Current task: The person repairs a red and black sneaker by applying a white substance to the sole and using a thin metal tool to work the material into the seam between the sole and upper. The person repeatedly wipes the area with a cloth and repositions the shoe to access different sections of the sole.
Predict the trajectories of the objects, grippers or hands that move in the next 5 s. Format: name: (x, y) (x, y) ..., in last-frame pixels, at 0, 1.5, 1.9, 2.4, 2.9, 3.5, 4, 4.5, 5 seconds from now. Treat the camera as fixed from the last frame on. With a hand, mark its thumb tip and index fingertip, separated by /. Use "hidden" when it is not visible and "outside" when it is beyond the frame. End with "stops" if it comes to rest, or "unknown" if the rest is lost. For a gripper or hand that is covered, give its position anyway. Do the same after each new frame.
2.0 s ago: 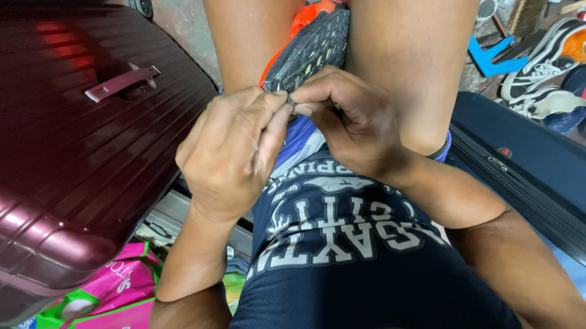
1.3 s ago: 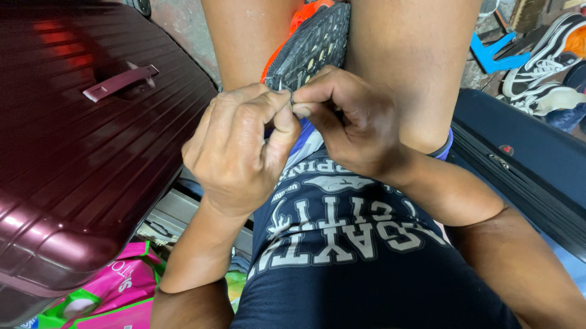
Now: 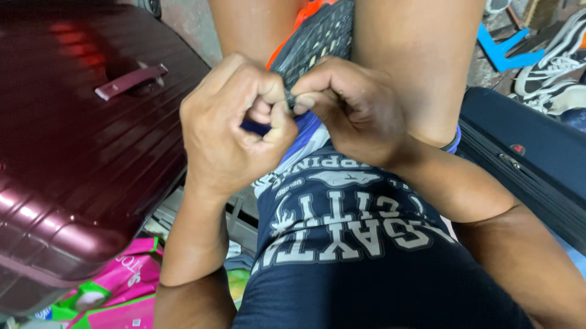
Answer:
red and black sneaker: (316, 44) (312, 45) (313, 45) (313, 44) (315, 43) outside outside outside outside
thin metal tool: hidden (319, 111) (323, 106) (328, 101) hidden hidden (448, 58) (446, 50) (446, 50)
left hand: (282, 96)/(273, 102) (281, 91)/(267, 102) (277, 101)/(260, 100) (280, 88)/(275, 83) (320, 110)/(296, 44) outside outside outside outside
right hand: (302, 94)/(302, 96) (288, 98)/(295, 92) (292, 99)/(299, 96) (293, 98)/(297, 95) (310, 94)/(315, 91) (570, 31)/(539, 40) (448, 56)/(448, 53) (387, 55)/(388, 48) (380, 54)/(377, 56)

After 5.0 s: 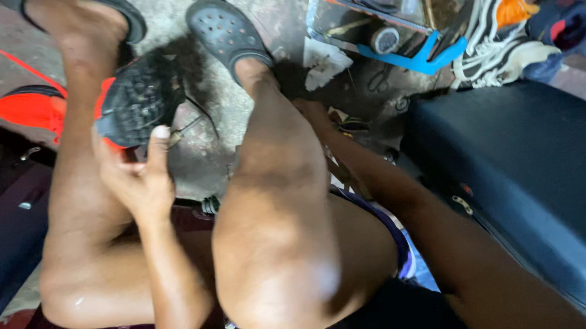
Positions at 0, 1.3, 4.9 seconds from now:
red and black sneaker: (139, 101) (177, 49) (207, 45)
left hand: (164, 129)/(125, 113) (240, 92)/(224, 52) unknown
right hand: (286, 110)/(286, 109) (294, 57)/(294, 53) outside

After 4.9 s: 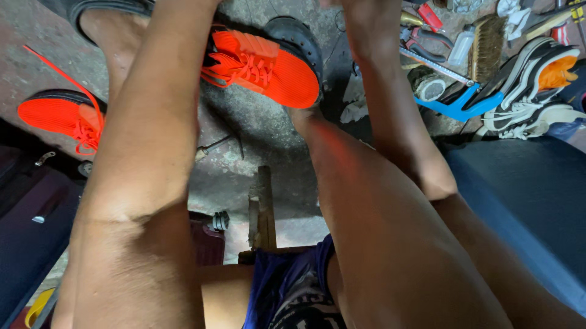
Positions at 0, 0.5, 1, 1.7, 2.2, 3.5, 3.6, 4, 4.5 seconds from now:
red and black sneaker: (259, 69) (259, 69) (259, 69) (288, 76) outside outside outside outside outside
small white cloth wad: hidden (322, 50) (323, 59) (443, 94) outside outside outside outside outside
right hand: outside (324, 45)/(321, 42) (329, 53)/(324, 53) (450, 101)/(456, 87) outside outside outside outside outside

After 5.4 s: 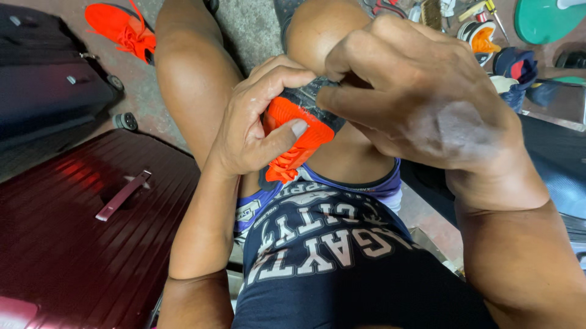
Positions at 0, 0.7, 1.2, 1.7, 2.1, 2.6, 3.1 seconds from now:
red and black sneaker: (299, 128) (297, 132) (299, 133) (301, 135) (296, 141) stops
small white cloth wad: hidden (315, 114) (321, 115) (344, 104) (326, 130) (315, 126) (307, 125)
left hand: (305, 128)/(307, 87) (305, 131)/(310, 92) (308, 129)/(309, 94) (296, 137)/(313, 99) (309, 96)/(311, 99) (313, 88)/(305, 105) (314, 87)/(304, 105)
right hand: (346, 104)/(332, 103) (323, 114)/(322, 103) (339, 112)/(335, 106) (348, 98)/(351, 96) (335, 134)/(336, 121) (328, 129)/(327, 121) (323, 120)/(327, 117)

